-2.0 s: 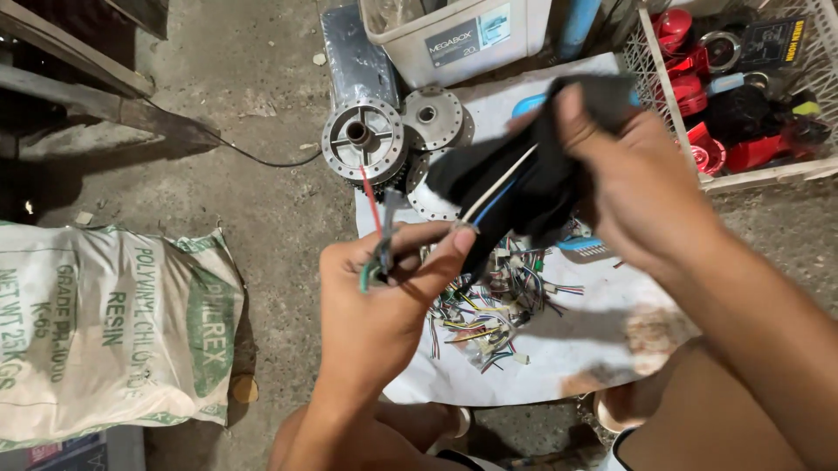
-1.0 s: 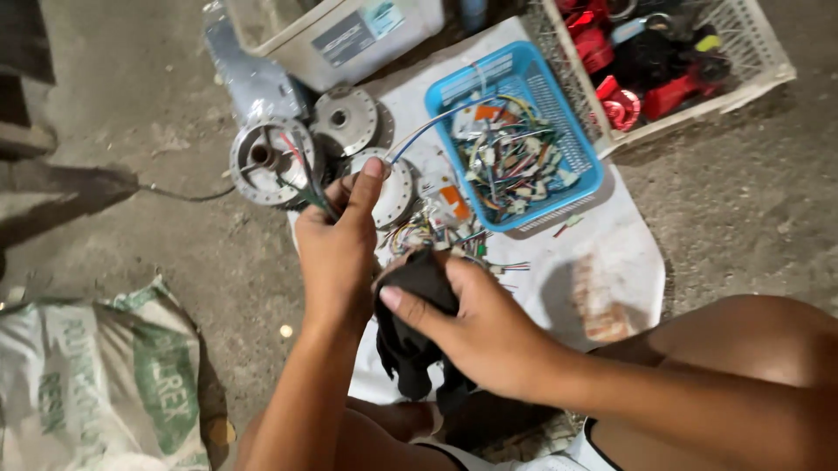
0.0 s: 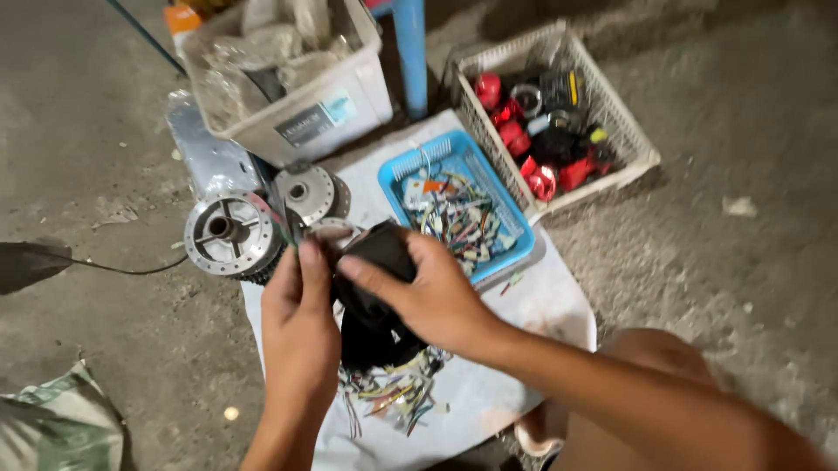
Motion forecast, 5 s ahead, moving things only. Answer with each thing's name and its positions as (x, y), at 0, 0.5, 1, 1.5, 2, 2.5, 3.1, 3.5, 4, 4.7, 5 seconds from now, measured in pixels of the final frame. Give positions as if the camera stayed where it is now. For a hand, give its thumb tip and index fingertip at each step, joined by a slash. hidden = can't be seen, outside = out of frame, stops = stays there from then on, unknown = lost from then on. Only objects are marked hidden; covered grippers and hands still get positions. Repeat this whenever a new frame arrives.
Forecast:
black cloth: (377, 294) (283, 373) (297, 357) (265, 349) (294, 319) (269, 331) (263, 329) (268, 330) (273, 334) (276, 331) (319, 289)
black-sleeved harness with red, green and grey wires: (288, 229) (227, 327) (265, 305) (213, 288) (242, 319) (226, 314) (226, 321) (230, 319) (157, 335) (257, 305) (280, 318)
left hand: (310, 249)/(346, 235) (243, 359)/(241, 297) (276, 361)/(286, 325) (231, 347)/(233, 320) (250, 373)/(255, 337) (237, 364)/(242, 337) (249, 367)/(252, 335) (249, 367)/(257, 329) (187, 370)/(186, 339) (261, 373)/(282, 375) (283, 366)/(299, 345)
right hand: (354, 272)/(364, 275) (252, 343)/(273, 349) (251, 327)/(264, 323) (251, 351)/(227, 271) (271, 286)/(269, 282) (265, 308)/(291, 345) (263, 302)/(277, 330) (264, 309)/(266, 331) (275, 292)/(268, 316) (264, 339)/(257, 323) (305, 251)/(293, 246)

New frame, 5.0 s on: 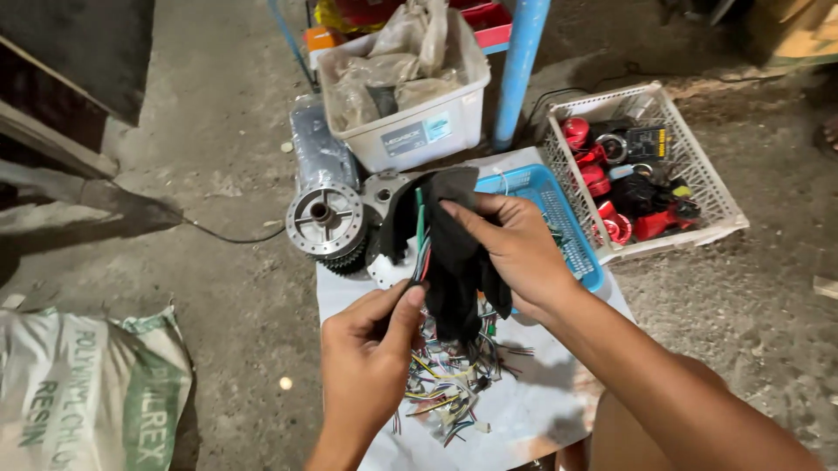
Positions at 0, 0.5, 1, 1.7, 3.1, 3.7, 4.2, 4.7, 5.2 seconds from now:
black cloth: (452, 249) (423, 263) (433, 253) (421, 284) (420, 269) (425, 278) (428, 279) (435, 287) (427, 274)
black-sleeved harness with red, green and grey wires: (420, 262) (401, 259) (394, 249) (401, 238) (411, 247) (391, 260) (388, 261) (401, 270) (408, 252)
left hand: (418, 300)/(427, 291) (397, 287)/(393, 270) (389, 279)/(390, 257) (393, 277)/(390, 245) (406, 288)/(405, 260) (407, 286)/(398, 260) (400, 282)/(400, 268) (405, 288)/(404, 266) (416, 296)/(428, 283)
right hand: (453, 213)/(437, 211) (441, 254)/(421, 251) (450, 243)/(436, 235) (430, 265)/(417, 270) (427, 268)/(414, 259) (415, 296)/(424, 294) (419, 285)/(419, 285) (428, 294)/(415, 279) (433, 270)/(418, 255)

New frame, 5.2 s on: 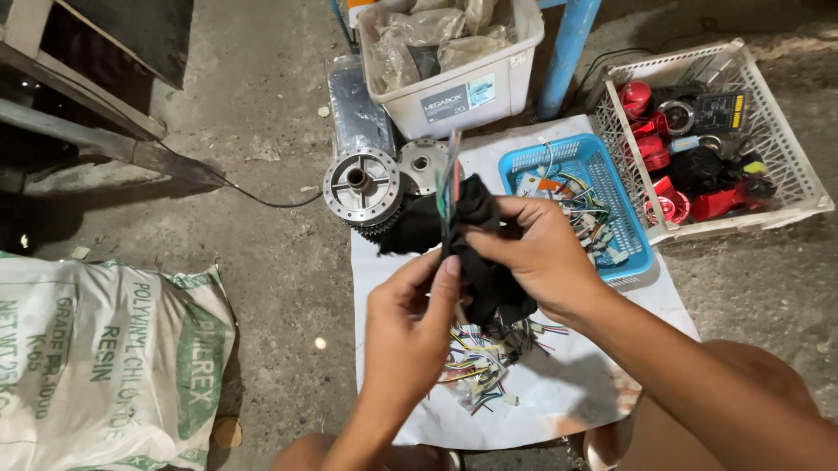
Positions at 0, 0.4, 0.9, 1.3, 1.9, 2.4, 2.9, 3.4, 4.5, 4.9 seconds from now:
black cloth: (469, 249) (476, 241) (496, 227) (534, 181) (463, 236) (464, 243) (511, 219) (483, 233) (461, 262) (433, 288)
black-sleeved harness with red, green and grey wires: (448, 225) (460, 228) (449, 223) (480, 240) (459, 235) (458, 217) (471, 224) (487, 183) (415, 194) (347, 242)
left hand: (455, 273)/(469, 258) (463, 274)/(476, 280) (455, 269)/(472, 259) (472, 288)/(484, 287) (461, 268)/(466, 257) (449, 267)/(452, 246) (462, 270)/(476, 259) (468, 272)/(472, 251) (430, 254)/(427, 227) (401, 261)/(411, 248)
right hand: (475, 244)/(460, 227) (490, 216)/(475, 212) (487, 209)/(483, 210) (561, 115)/(544, 119) (471, 201)/(458, 198) (459, 234)/(447, 231) (520, 173)/(517, 198) (485, 194)/(472, 217) (453, 268)/(461, 259) (433, 295)/(438, 292)

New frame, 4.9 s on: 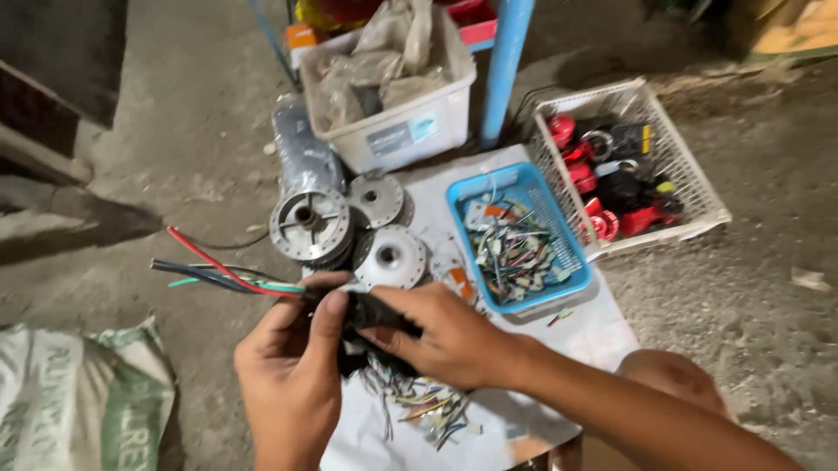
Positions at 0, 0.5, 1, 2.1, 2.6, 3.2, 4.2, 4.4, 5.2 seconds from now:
black cloth: (371, 330) (383, 330) (382, 333) (385, 342) (387, 343) (404, 301) (400, 286) (398, 308) (392, 339)
black-sleeved harness with red, green and grey wires: (281, 289) (302, 282) (305, 279) (311, 272) (313, 269) (321, 261) (322, 262) (327, 266) (318, 271)
left hand: (337, 304)/(348, 290) (347, 300)/(352, 289) (351, 297)/(359, 286) (355, 296)/(364, 281) (355, 293)/(362, 276) (331, 288)/(337, 252) (333, 287)/(340, 256) (342, 292)/(351, 266) (326, 292)/(335, 266)
right hand: (370, 336)/(376, 333) (388, 340)/(397, 336) (381, 331)/(405, 337) (378, 332)/(400, 344) (384, 333)/(404, 343) (412, 268)/(405, 278) (406, 304)/(398, 302) (385, 329)/(378, 314) (383, 323)/(408, 347)

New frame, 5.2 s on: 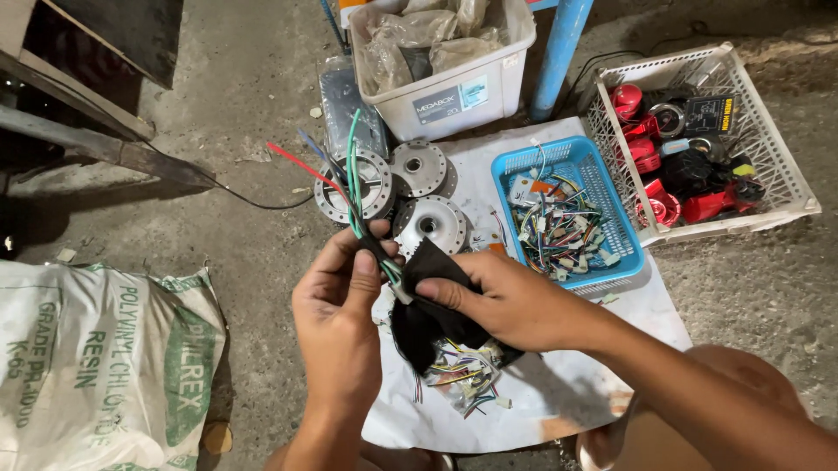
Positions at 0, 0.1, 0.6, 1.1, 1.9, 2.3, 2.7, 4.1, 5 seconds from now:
black cloth: (436, 307) (438, 308) (486, 237) (491, 243) (465, 249) (464, 249) (526, 310) (455, 360) (472, 345)
black-sleeved harness with red, green and grey wires: (364, 233) (363, 233) (384, 235) (473, 269) (469, 243) (456, 209) (497, 231) (527, 317) (527, 317)
bunch of colored wires with white connectors: hidden hidden hidden hidden hidden hidden hidden (382, 372) (401, 328)
left hand: (371, 255)/(381, 229) (369, 255)/(380, 228) (399, 263)/(401, 236) (465, 303)/(485, 286) (483, 297)/(472, 284) (453, 277)/(452, 254) (497, 266)/(494, 256) (408, 344)/(413, 347) (423, 345)/(395, 343)
right hand: (428, 291)/(451, 317) (425, 293)/(449, 322) (508, 195)/(521, 244) (505, 178)/(498, 190) (472, 217)/(473, 264) (457, 253)/(461, 263) (522, 306)/(524, 319) (424, 372)/(433, 369) (436, 352)/(437, 353)

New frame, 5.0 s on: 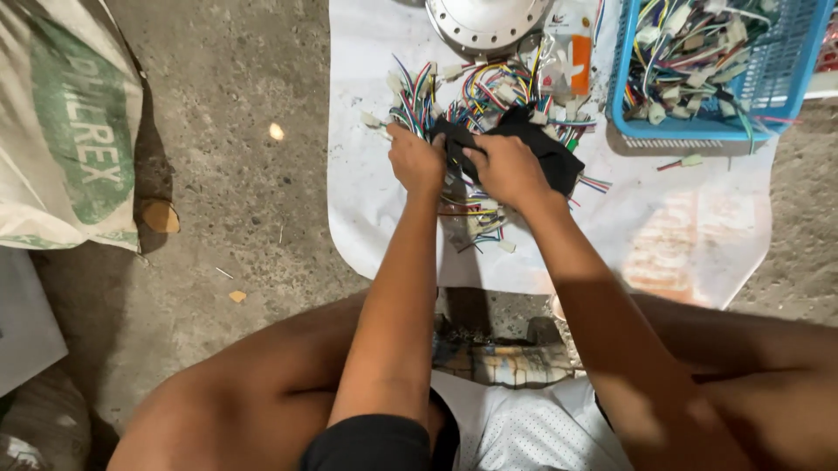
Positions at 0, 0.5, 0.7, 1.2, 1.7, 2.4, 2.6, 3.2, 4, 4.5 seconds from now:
black cloth: (524, 150) (531, 163) (529, 166) (507, 156) outside outside outside outside outside outside
bunch of colored wires with white connectors: (414, 111) (422, 127) (428, 125) (449, 84) hidden hidden hidden hidden hidden hidden
white connector with green, white and blue wires: hidden hidden hidden hidden (719, 246) outside (744, 415) hidden hidden hidden
left hand: (441, 139)/(403, 131) (451, 155)/(425, 150) (454, 151)/(418, 140) (484, 74)/(477, 92) outside/(664, 92) unknown
right hand: (471, 154)/(470, 155) (480, 163)/(475, 163) (478, 156)/(476, 155) (507, 110)/(515, 117) outside (772, 423)/(771, 399) outside unknown

